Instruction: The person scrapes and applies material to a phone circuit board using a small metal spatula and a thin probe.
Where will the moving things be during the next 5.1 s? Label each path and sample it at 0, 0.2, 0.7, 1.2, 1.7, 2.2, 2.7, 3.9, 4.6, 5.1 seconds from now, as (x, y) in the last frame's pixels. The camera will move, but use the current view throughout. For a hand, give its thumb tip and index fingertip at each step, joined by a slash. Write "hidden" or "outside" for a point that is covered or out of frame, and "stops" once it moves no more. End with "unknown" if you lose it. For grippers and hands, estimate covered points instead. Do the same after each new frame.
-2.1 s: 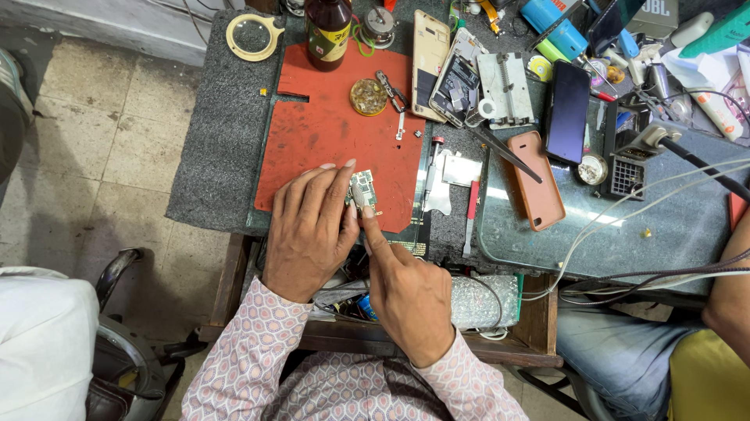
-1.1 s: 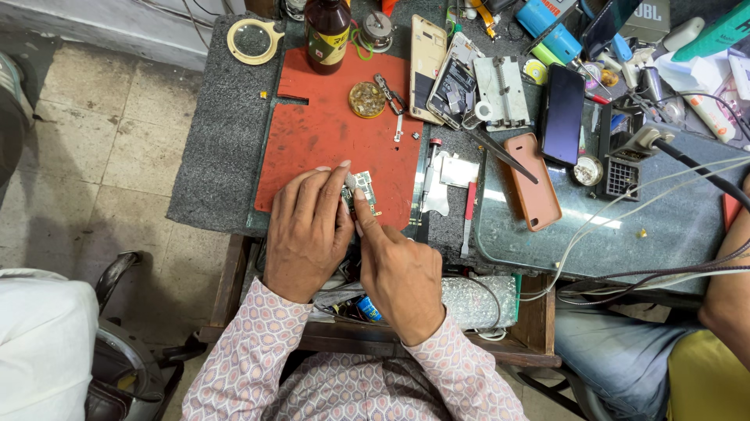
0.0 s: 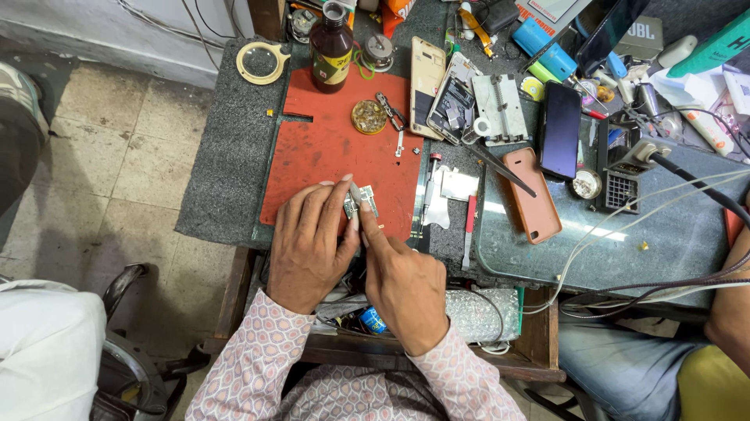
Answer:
slim grey spatula tool: (356, 195) (361, 201) (362, 191) (365, 190) (372, 202) (378, 222) (374, 207) (368, 193) (373, 209) (369, 190)
right hand: (372, 249)/(365, 205) (377, 254)/(371, 213) (376, 247)/(370, 199) (378, 242)/(371, 196) (384, 252)/(382, 212) (392, 277)/(387, 227) (388, 262)/(384, 214) (379, 248)/(379, 203) (384, 265)/(384, 219) (380, 248)/(379, 202)

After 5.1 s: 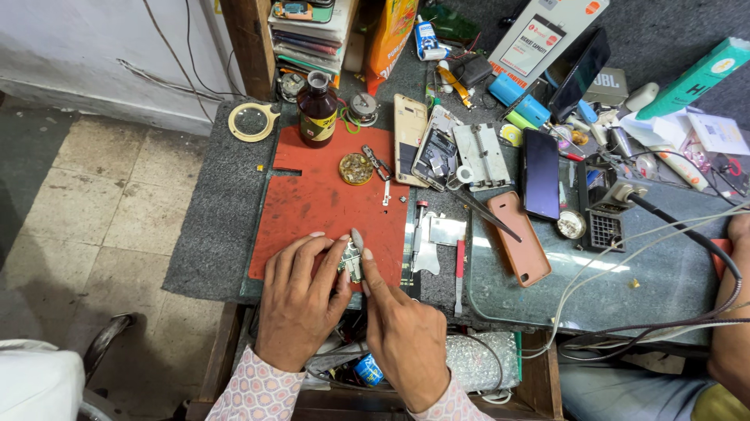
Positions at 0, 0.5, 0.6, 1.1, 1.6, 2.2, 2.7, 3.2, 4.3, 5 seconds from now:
slim grey spatula tool: (359, 241) (362, 251) (361, 250) (361, 258) (356, 266) (356, 247) (358, 246) (358, 254) (351, 254) (350, 264)
right hand: (371, 297)/(369, 252) (377, 306)/(372, 259) (376, 304)/(371, 260) (375, 308)/(370, 268) (378, 320)/(367, 272) (373, 297)/(364, 256) (376, 295)/(368, 254) (375, 303)/(368, 263) (369, 304)/(357, 261) (372, 315)/(359, 275)

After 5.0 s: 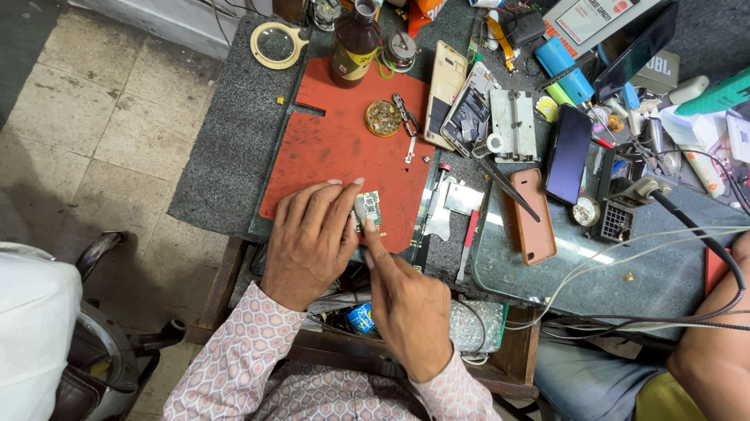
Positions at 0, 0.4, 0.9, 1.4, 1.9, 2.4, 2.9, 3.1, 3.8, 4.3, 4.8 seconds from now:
slim grey spatula tool: (362, 212) (360, 203) (362, 205) (364, 206) (369, 210) (375, 220) (381, 223) (376, 201) (372, 191) (380, 224) (383, 230)
right hand: (376, 266)/(370, 224) (371, 252)/(366, 214) (373, 254)/(370, 217) (377, 260)/(373, 218) (379, 261)/(376, 221) (385, 271)/(384, 227) (391, 281)/(391, 232) (384, 251)/(383, 210) (382, 239)/(380, 204) (390, 278)/(389, 234) (393, 288)/(394, 238)

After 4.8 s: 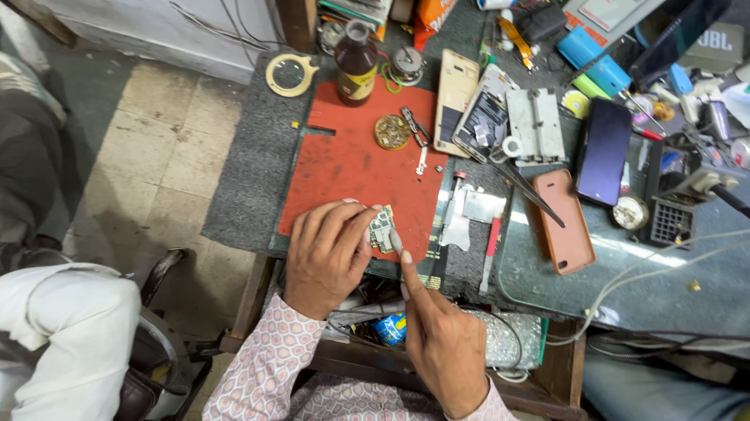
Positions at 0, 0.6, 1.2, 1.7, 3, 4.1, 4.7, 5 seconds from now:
small green phone circuit board: (382, 228) (383, 229) (392, 240) (378, 244) (374, 237) (379, 238) (380, 223) (374, 221)
slim grey spatula tool: (397, 243) (419, 263) (440, 259) (436, 261) (395, 244) (414, 257) (386, 218) (381, 202)
left hand: (365, 234)/(373, 206) (365, 230)/(373, 202) (381, 262)/(379, 220) (388, 264)/(376, 208) (389, 256)/(368, 217) (385, 269)/(386, 197) (380, 250)/(370, 187) (381, 249)/(368, 184)
right hand: (410, 302)/(407, 251) (422, 310)/(430, 270) (437, 300)/(450, 266) (434, 303)/(445, 268) (411, 292)/(403, 254) (421, 306)/(424, 270) (401, 269)/(394, 232) (393, 254)/(387, 214)

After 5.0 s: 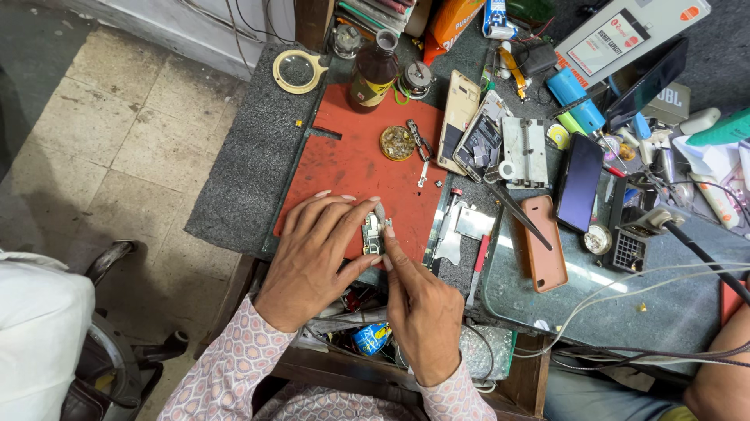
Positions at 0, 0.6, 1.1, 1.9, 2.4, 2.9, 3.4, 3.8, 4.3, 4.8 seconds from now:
small green phone circuit board: (375, 234) (377, 238) (375, 241) (376, 237) (375, 230) (371, 229) (370, 231) (371, 227) (374, 229) (386, 216)
slim grey spatula tool: (382, 216) (388, 242) (388, 256) (381, 244) (389, 236) (387, 235) (405, 323) (419, 342) (410, 269) (397, 233)
left hand: (379, 263)/(372, 198) (378, 264)/(376, 207) (374, 265)/(376, 201) (352, 239)/(360, 218) (367, 218)/(355, 171) (364, 215)/(360, 144) (363, 217)/(358, 143) (364, 215)/(360, 136) (369, 205)/(368, 148) (382, 199)/(364, 149)
right hand: (391, 268)/(388, 229) (397, 293)/(394, 254) (392, 310)/(392, 270) (392, 294)/(388, 258) (397, 291)/(400, 251) (391, 284)/(397, 249) (417, 345)/(419, 331) (432, 366)/(437, 352) (405, 275)/(416, 251) (389, 241)/(405, 223)

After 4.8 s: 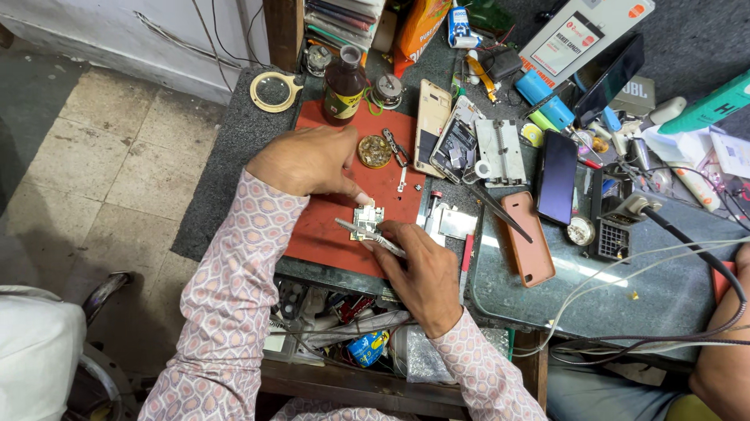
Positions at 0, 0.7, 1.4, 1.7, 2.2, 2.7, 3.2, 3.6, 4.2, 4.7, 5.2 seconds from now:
slim grey spatula tool: (376, 237) (405, 221) (411, 218) (410, 218) (416, 222) (410, 225) (415, 221) (409, 239) (408, 231) (392, 218) (413, 227)
left hand: (361, 207)/(340, 161) (363, 209)/(338, 152) (365, 205)/(342, 155) (364, 203)/(341, 156) (363, 207)/(341, 149) stops
right hand: (369, 246)/(382, 227) (431, 233)/(414, 208) (430, 235)/(396, 207) (428, 238)/(390, 207) (429, 237)/(393, 210) (423, 241)/(389, 214) (425, 238)/(393, 209) (432, 231)/(408, 202) (433, 240)/(419, 218) (425, 237)/(399, 210) (421, 239)/(395, 218)

